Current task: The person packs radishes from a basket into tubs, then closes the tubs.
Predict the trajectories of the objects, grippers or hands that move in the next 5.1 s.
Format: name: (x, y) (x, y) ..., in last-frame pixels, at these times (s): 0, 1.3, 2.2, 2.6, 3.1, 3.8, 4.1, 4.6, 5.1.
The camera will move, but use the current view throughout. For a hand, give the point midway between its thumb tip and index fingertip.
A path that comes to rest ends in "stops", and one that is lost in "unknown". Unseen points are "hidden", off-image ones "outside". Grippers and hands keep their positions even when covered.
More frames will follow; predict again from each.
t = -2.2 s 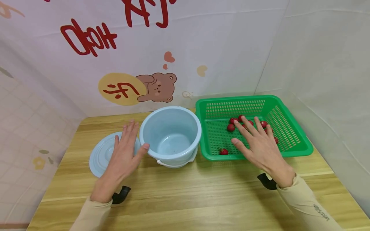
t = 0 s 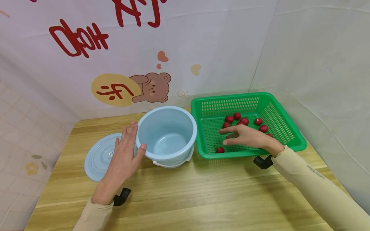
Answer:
red radish with stem: (220, 150) (220, 150) (223, 140) (220, 134) (209, 131) (179, 132) (170, 134) (168, 135) (161, 147)
right hand: (223, 138) (220, 152) (223, 141) (221, 135) (211, 131) (179, 134) (169, 136) (167, 137) (171, 137)

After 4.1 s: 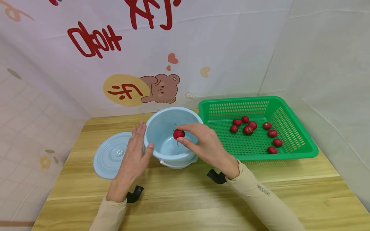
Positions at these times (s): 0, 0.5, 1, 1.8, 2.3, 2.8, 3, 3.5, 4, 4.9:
red radish with stem: (179, 134) (176, 136) (169, 148) stops
right hand: (178, 137) (175, 137) (179, 138) (222, 116) (231, 111) (230, 117) (230, 120) (231, 126) (232, 126) (230, 132)

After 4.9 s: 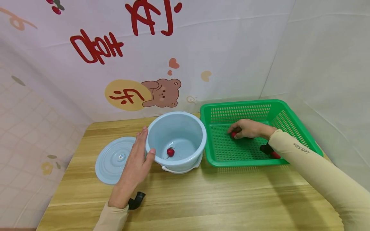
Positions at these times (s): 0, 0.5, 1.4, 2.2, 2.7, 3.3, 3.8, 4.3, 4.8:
red radish: (234, 134) (236, 129) (241, 118) (232, 121) (219, 124) (197, 132) (187, 139) (181, 141) (181, 141)
right hand: (232, 136) (235, 130) (240, 118) (232, 120) (219, 125) (197, 133) (184, 143) (182, 143) (190, 143)

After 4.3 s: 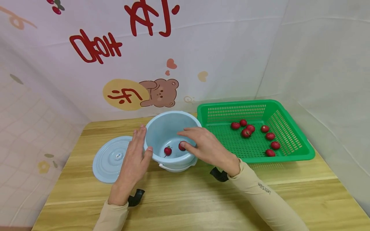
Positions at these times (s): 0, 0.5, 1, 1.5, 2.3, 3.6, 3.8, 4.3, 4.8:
right hand: (179, 141) (187, 141) (214, 129) (233, 114) (235, 106) (233, 122) (232, 123) (232, 127) (234, 126)

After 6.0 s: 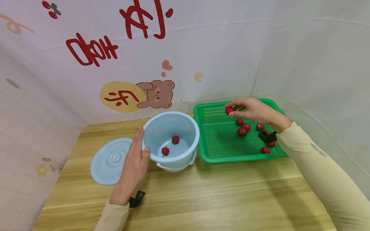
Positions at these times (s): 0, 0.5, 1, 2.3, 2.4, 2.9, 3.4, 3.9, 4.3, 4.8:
red radish: (230, 111) (227, 112) (217, 117) (180, 135) (178, 137) (177, 138) (171, 147) (166, 156) stops
right hand: (229, 112) (225, 113) (216, 119) (178, 138) (176, 140) (173, 140) (177, 140) (195, 141) (220, 128) (235, 116)

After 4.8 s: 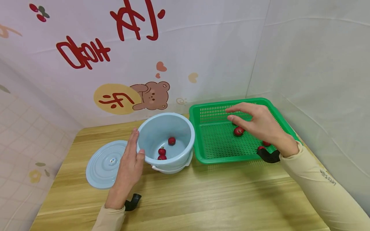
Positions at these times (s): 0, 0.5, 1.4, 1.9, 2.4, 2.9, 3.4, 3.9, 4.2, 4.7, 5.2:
red radish: (235, 122) (235, 122) (235, 122) (235, 122) (235, 122) (235, 123) (235, 122) (236, 116) (236, 113) (235, 110) (230, 108)
right hand: (229, 116) (236, 110) (237, 112) (235, 117) (234, 119) (234, 122) (235, 123) (237, 116) (238, 113) (237, 109) (234, 108)

